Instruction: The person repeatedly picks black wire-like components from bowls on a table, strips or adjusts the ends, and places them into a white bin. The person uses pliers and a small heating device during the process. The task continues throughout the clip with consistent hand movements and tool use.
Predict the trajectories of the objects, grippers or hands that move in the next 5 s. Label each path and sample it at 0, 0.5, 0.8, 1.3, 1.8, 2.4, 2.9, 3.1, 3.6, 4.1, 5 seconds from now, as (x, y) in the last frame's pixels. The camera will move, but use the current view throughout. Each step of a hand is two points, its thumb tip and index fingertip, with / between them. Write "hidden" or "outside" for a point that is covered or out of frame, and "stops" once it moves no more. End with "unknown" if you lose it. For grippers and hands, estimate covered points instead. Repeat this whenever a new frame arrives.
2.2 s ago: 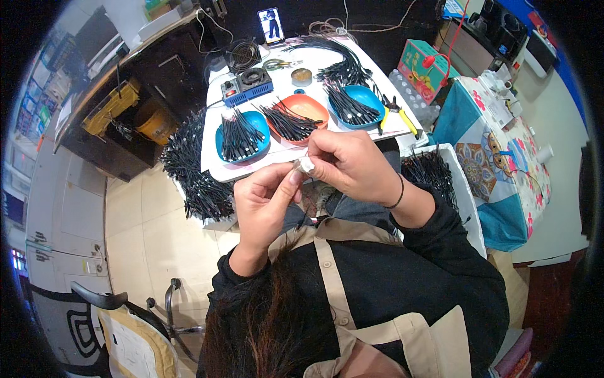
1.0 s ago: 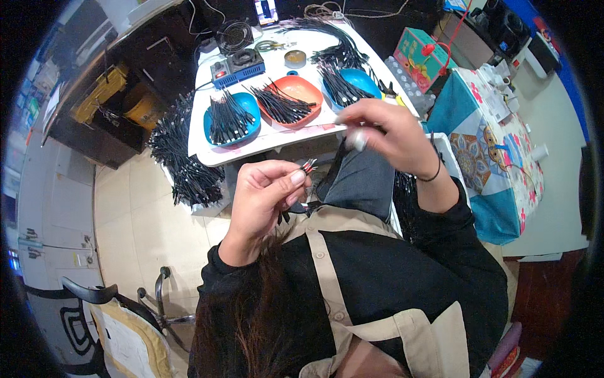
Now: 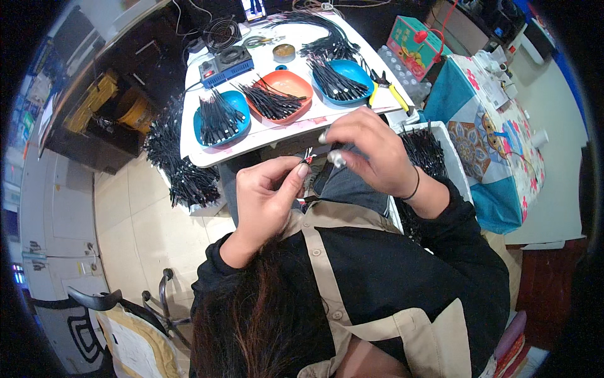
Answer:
black multi-head cable assembly: (307, 161) (315, 171) (315, 169) (313, 169) (298, 164) (309, 191) (321, 202) (319, 189) (310, 184) (302, 155) (280, 89)
left hand: (304, 169)/(306, 166) (310, 175)/(315, 180) (311, 167)/(317, 171) (307, 175)/(306, 169) (289, 169)/(298, 169) (291, 184)/(303, 176) (302, 188)/(314, 184) (313, 186)/(317, 178) (300, 173)/(309, 170) (291, 144)/(302, 141) (282, 92)/(282, 87)
right hand: (336, 157)/(332, 140) (336, 167)/(332, 156) (330, 162)/(325, 154) (317, 165)/(319, 172) (313, 168)/(303, 149) (329, 158)/(326, 153) (329, 181)/(327, 174) (335, 181)/(335, 174) (326, 173)/(324, 161) (326, 133)/(318, 120) (300, 84)/(298, 69)

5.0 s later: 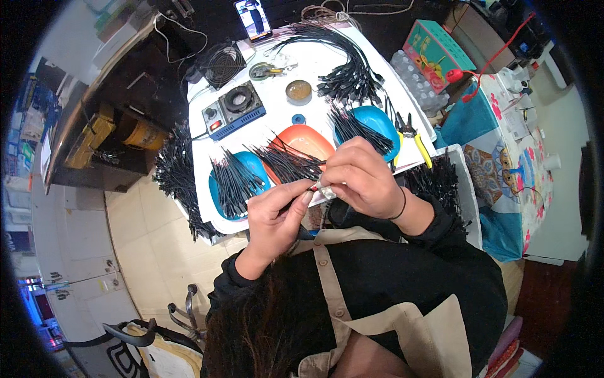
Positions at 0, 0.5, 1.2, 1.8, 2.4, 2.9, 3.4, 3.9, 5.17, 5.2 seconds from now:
black multi-head cable assembly: (308, 194) (285, 180) (269, 193) (272, 192) (259, 201) (258, 203) (253, 179) (394, 181) (478, 172) (478, 171)
left hand: (309, 193)/(309, 184) (284, 124)/(286, 121) (289, 93)/(291, 92) (283, 86)/(284, 83) (226, 105)/(227, 100) (223, 102)/(224, 103) (237, 107)/(235, 105) (374, 159)/(367, 128) (356, 174)/(360, 165) (358, 174)/(363, 164)
right hand: (329, 186)/(328, 177) (351, 146)/(350, 147) (340, 179)/(340, 175) (341, 178)/(341, 173) (328, 194)/(330, 188) (328, 193)/(330, 186) (336, 183)/(331, 178) (395, 188)/(382, 181) (472, 198)/(473, 196) (472, 198)/(473, 196)

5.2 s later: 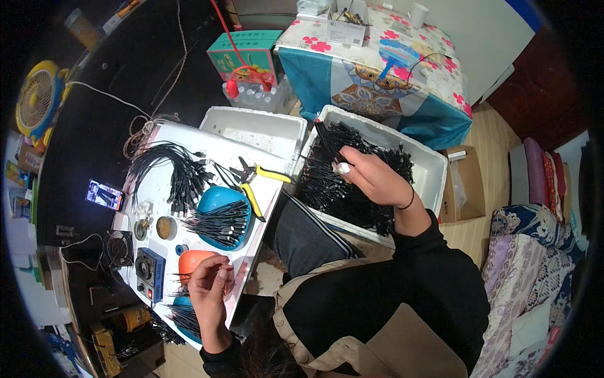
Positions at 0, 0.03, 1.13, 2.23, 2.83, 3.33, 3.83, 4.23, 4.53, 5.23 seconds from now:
black multi-head cable assembly: (326, 142) (325, 142) (215, 329) (193, 330) (177, 318) (178, 317) (168, 312) (193, 320) (258, 252) hidden
left hand: (225, 268)/(223, 258) (225, 267)/(223, 256) (197, 316)/(199, 305) (175, 301)/(172, 297) (143, 273)/(144, 276) (144, 274)/(135, 269) (132, 273)/(129, 277) (151, 300)/(151, 299) (206, 264)/(206, 246) (123, 261)/(118, 241)
right hand: (343, 170)/(344, 165) (343, 170)/(344, 166) (206, 300)/(192, 300) (225, 262)/(221, 264) (246, 265)/(238, 266) (246, 262)/(239, 263) (248, 263)/(243, 262) (225, 302)/(207, 289) (271, 262)/(263, 252) (331, 154)/(333, 143)

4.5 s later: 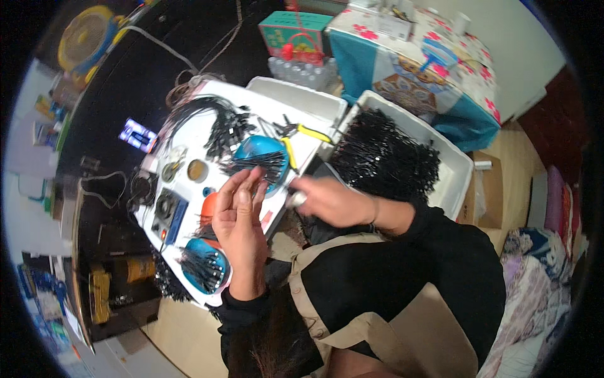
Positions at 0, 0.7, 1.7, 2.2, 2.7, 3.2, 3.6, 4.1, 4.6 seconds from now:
short black cable with silver plug: hidden hidden hidden hidden (199, 274) (177, 271) (213, 264) (227, 261) (219, 248)
short black cable with dark plug: hidden hidden hidden hidden hidden (218, 215) (233, 251) (226, 242) (219, 243)
left hand: (240, 191)/(243, 175) (145, 194)/(145, 174) (103, 171)/(96, 153) (193, 269)/(192, 275) (191, 268)/(192, 271) (174, 273)/(174, 272) (195, 248)/(198, 239) (209, 246)/(214, 241) (209, 244)/(220, 241)
right hand: (301, 206)/(295, 195) (366, 134)/(369, 125) (381, 128)/(380, 122) (246, 194)/(237, 192) (229, 209)/(231, 205) (217, 207)/(218, 203) (222, 247)/(222, 246) (232, 251)/(232, 245) (221, 230)/(214, 228)

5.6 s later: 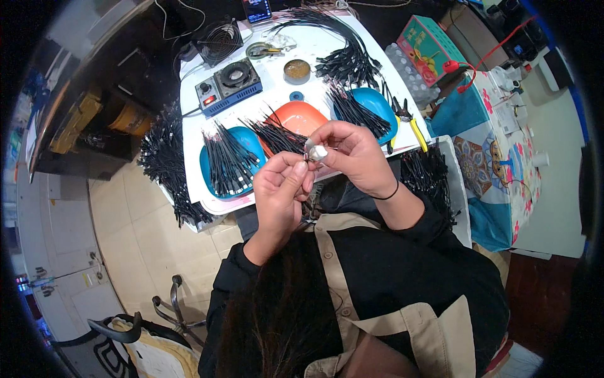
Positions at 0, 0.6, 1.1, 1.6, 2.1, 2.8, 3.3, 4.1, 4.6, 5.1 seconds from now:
short black cable with dark plug: (309, 168) (306, 172) (309, 176) (302, 175) (307, 175) (311, 177) (320, 172) (316, 171) (309, 160) (310, 164)
left hand: (302, 162)/(307, 162) (297, 166)/(308, 168) (301, 172)/(307, 168) (292, 169)/(294, 164) (298, 169)/(303, 168) (305, 168)/(308, 167) (314, 166)/(318, 164) (311, 164)/(314, 160) (305, 155)/(309, 153) (305, 156)/(310, 153)
right hand: (317, 152)/(312, 143) (314, 157)/(305, 153) (317, 161)/(309, 158) (314, 168)/(311, 159) (318, 157)/(310, 154) (316, 159)/(313, 158) (323, 156)/(317, 153) (335, 139)/(327, 137) (358, 112)/(361, 111) (363, 105)/(366, 102)

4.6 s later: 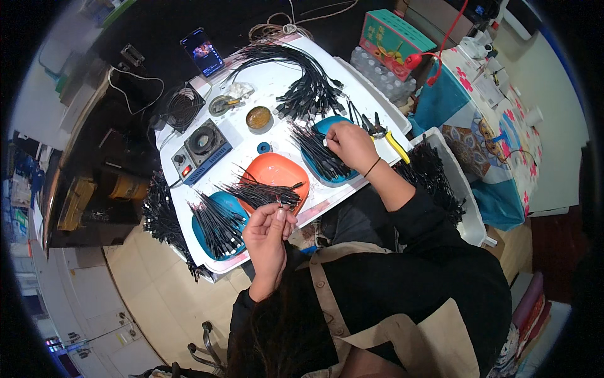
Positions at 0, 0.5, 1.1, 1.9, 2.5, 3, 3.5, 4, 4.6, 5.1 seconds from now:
short black cable with silver plug: (284, 214) (285, 217) (269, 203) (286, 215) (292, 217) (296, 219) (305, 223) (273, 206) (264, 205) (243, 179)
short black cable with dark plug: (286, 214) (287, 217) (271, 202) (287, 215) (293, 217) (297, 218) (306, 223) (274, 206) (265, 205) (247, 183)
short black connector cable: (326, 146) (325, 137) (282, 208) (288, 209) (294, 214) (297, 215) (305, 220) (274, 204) (264, 202) (250, 187)
long black USB cable: hidden hidden hidden hidden hidden hidden hidden (332, 76) (322, 60) (291, 237)
left hand: (281, 210)/(284, 206) (280, 211)/(285, 206) (265, 201)/(266, 191) (278, 213)/(286, 203) (289, 214)/(292, 206) (286, 216)/(294, 211) (300, 222)/(306, 213) (272, 205)/(279, 203) (262, 204)/(270, 202) (226, 159)/(235, 152)
right hand: (329, 141)/(333, 140) (332, 134)/(334, 130) (296, 217)/(297, 208) (298, 197)/(285, 189) (303, 207)/(302, 198) (303, 205)/(296, 203) (307, 208)/(302, 205) (328, 73)/(334, 75) (316, 49)/(323, 54) (312, 252)/(309, 243)

